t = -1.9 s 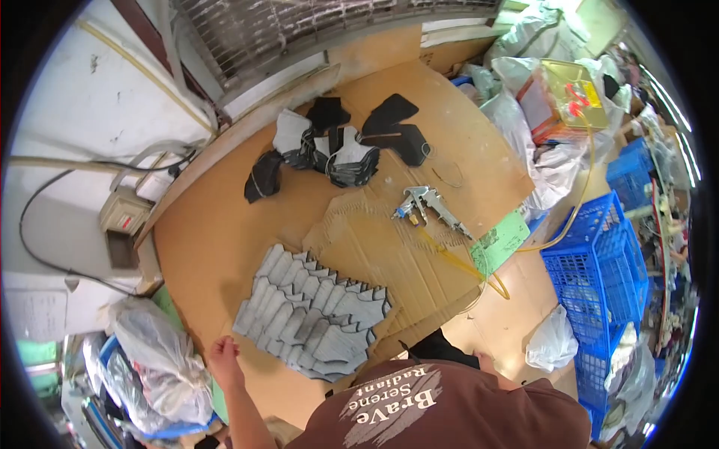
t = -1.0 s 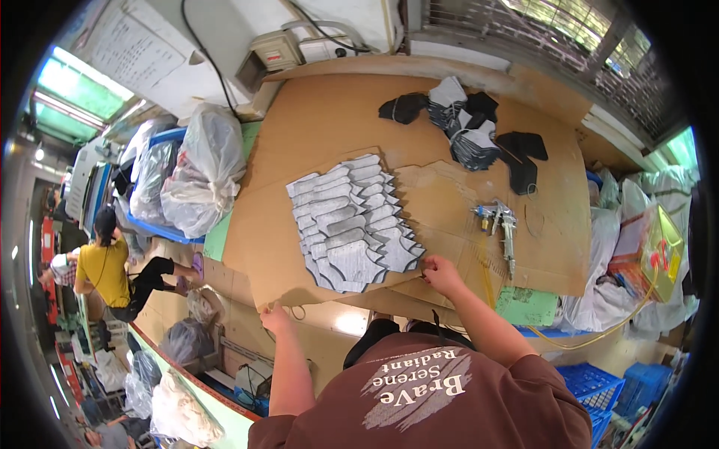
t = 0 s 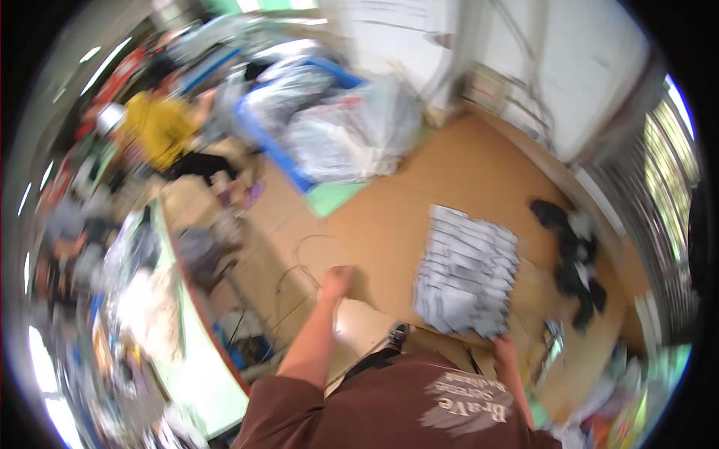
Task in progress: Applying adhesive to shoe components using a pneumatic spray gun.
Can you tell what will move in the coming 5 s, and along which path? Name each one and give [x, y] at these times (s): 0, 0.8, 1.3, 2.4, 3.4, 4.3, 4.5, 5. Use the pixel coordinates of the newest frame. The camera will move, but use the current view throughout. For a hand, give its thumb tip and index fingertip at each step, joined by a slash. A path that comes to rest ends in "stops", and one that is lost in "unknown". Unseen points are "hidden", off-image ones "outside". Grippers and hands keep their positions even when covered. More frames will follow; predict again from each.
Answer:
cardboard sheet with rows of grey pieces: [433, 269] [444, 279] [425, 267] [425, 243] stops
thick stack of grey and black shoe pieces: [576, 269] [576, 269] [576, 269] [561, 260] [560, 306] [539, 336] stops
pale rubber band: hidden hidden hidden hidden [556, 294] [533, 332] [531, 328] [529, 326]
left hand: [348, 270]/[344, 271] [376, 322]/[371, 323] [356, 324]/[356, 327] [301, 306]/[300, 305] [473, 318]/[476, 315] [521, 333]/[524, 330] [517, 330]/[518, 325] [505, 326]/[509, 327]
right hand: [492, 336]/[491, 333] [517, 317]/[519, 314] [518, 299]/[516, 295] [555, 269]/[562, 280] [548, 327]/[551, 308] [553, 334]/[534, 313] [552, 327]/[530, 309] [539, 345]/[529, 324]

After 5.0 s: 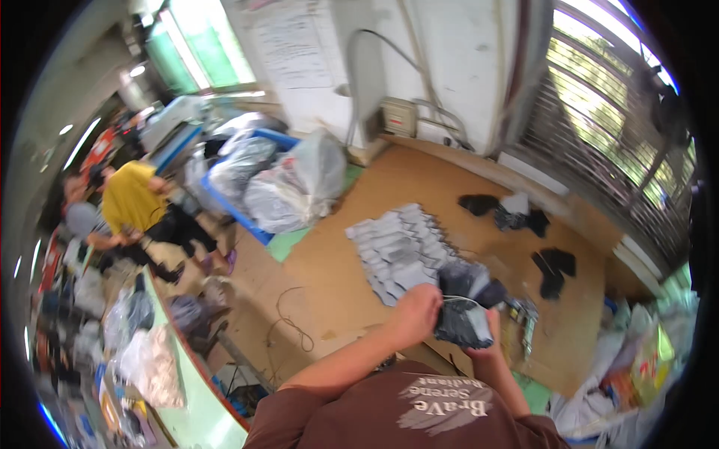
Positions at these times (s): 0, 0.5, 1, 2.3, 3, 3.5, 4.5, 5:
thick stack of grey and black shoe pieces: [465, 304] [467, 299] [472, 295] [524, 322] [472, 340] [469, 343] [469, 352] [473, 346]
pale rubber band: [458, 299] [448, 303] [454, 299] hidden hidden hidden [472, 277] [472, 277]
left hand: [430, 304]/[432, 303] [440, 317]/[426, 315] [454, 323]/[440, 326] [442, 368]/[437, 364] [470, 324]/[467, 313] [465, 327]/[459, 314] [460, 332]/[460, 325] [456, 334]/[459, 319]
right hand: [479, 313]/[462, 298] [467, 319]/[464, 293] [479, 303]/[485, 282] [537, 338]/[527, 319] [475, 340]/[483, 340] [469, 343]/[480, 336] [489, 358]/[468, 348] [497, 349]/[474, 334]

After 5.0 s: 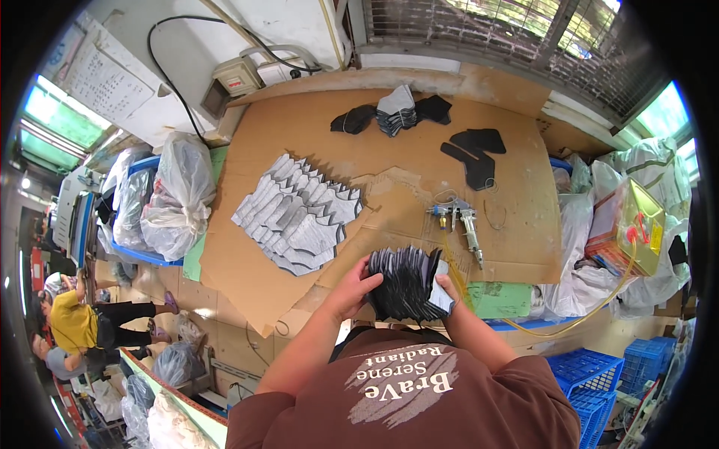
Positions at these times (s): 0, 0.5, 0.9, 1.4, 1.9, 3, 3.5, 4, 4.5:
thick stack of grey and black shoe pieces: [408, 283] [413, 269] [403, 269] stops
metal spray gun with hose: [462, 222] [462, 222] [462, 222] [462, 222] [462, 222] [496, 236] [470, 286] [432, 292] [447, 302]
pale rubber band: [372, 205] [372, 205] [372, 205] [372, 205] hidden hidden hidden hidden [416, 224]
left hand: [382, 278]/[382, 257] [361, 269]/[357, 265] [396, 278]/[401, 266] [388, 288]/[402, 282] [400, 303]/[406, 287] [382, 268]/[379, 253] [384, 265]/[382, 249] [385, 260]/[385, 256] [396, 228]/[397, 224]
right hand: [438, 276]/[409, 265] [437, 266]/[419, 250] [399, 261]/[395, 250] [405, 262]/[398, 252] [405, 277]/[393, 256] [488, 257]/[487, 241] [462, 308]/[458, 291] [421, 315]/[420, 301] [430, 328]/[428, 312]

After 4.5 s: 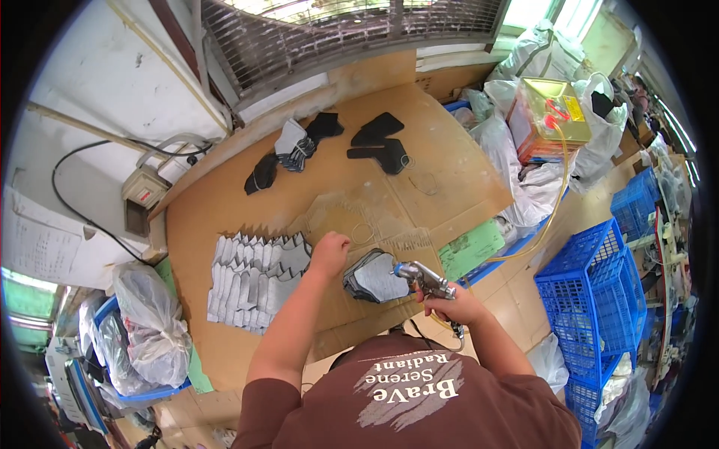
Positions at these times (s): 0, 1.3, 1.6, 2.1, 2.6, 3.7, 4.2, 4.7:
metal spray gun with hose: [427, 280] [408, 287] [408, 283] [407, 287] [397, 286] [393, 288] [393, 285] [414, 271]
pale rubber band: [361, 233] hidden [228, 342] stops
left hand: [346, 246]/[345, 243] [223, 342]/[223, 342] [278, 321]/[277, 320] [355, 282]/[353, 283] [352, 284]/[353, 288] unknown
right hand: [428, 309]/[417, 297] [422, 306]/[413, 297] [417, 309]/[407, 295] [414, 309]/[408, 301] [403, 306]/[401, 300] [399, 308]/[396, 303] [398, 306]/[396, 301] [415, 294]/[412, 288]

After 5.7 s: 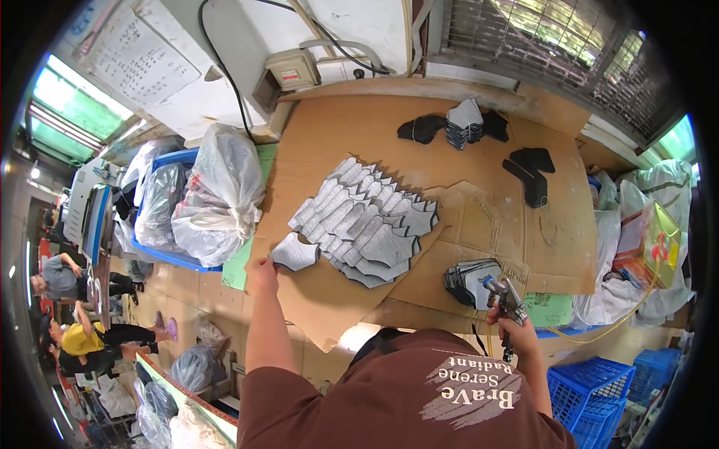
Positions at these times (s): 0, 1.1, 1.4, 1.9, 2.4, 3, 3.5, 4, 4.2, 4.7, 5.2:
metal spray gun with hose: [506, 300] [492, 301] [488, 302] [493, 300] [509, 299] [507, 304] [510, 304] [512, 305] [508, 303] [506, 304] [499, 302]
grey shoe piece: hidden [470, 278] [470, 278] [469, 277] [470, 279] [477, 281] [480, 279] [401, 257] [303, 260] [291, 255] [287, 254]
left hand: [270, 260]/[270, 261] [454, 285]/[447, 286] [452, 284]/[447, 286] [452, 284]/[447, 286] [451, 283]/[446, 285] [459, 282]/[460, 272] [463, 275]/[463, 267] [366, 256]/[370, 257] [281, 265]/[281, 266] [265, 255]/[259, 256] [455, 266]/[452, 262]
right hand: [500, 322]/[495, 308] [483, 324]/[482, 315] [479, 322]/[478, 314] [483, 319]/[482, 311] [497, 318]/[497, 311] [496, 325]/[495, 308] [498, 325]/[496, 307] [501, 327]/[499, 312] [500, 328]/[496, 312] [497, 327]/[494, 312] [489, 325]/[486, 311]

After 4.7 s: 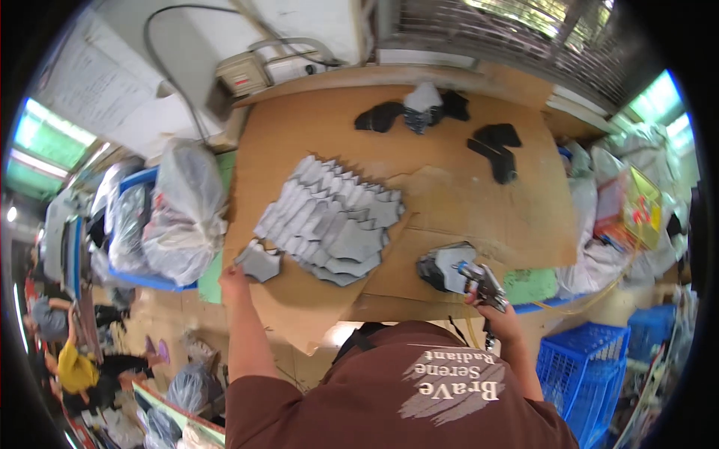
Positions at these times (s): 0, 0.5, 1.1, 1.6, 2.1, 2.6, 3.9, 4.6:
metal spray gun with hose: [483, 285] [476, 285] [462, 287] [470, 286] [487, 283] [482, 284] [468, 291] [488, 282]
grey shoe piece: [454, 266] [449, 264] [446, 260] [444, 261] [444, 264] [279, 265] [261, 271] [261, 271]
left hand: [235, 268]/[229, 270] [425, 253]/[422, 250] [417, 259]/[418, 258] [418, 258]/[419, 257] [416, 258]/[417, 257] [253, 275]/[257, 273] [421, 270]/[420, 274] [418, 270]/[414, 272]
right hand: [477, 310]/[472, 295] [468, 309]/[463, 296] [457, 308]/[455, 301] [465, 305]/[461, 297] [477, 304]/[475, 294] [477, 310]/[472, 294] [466, 313]/[461, 304] [480, 303]/[476, 292]

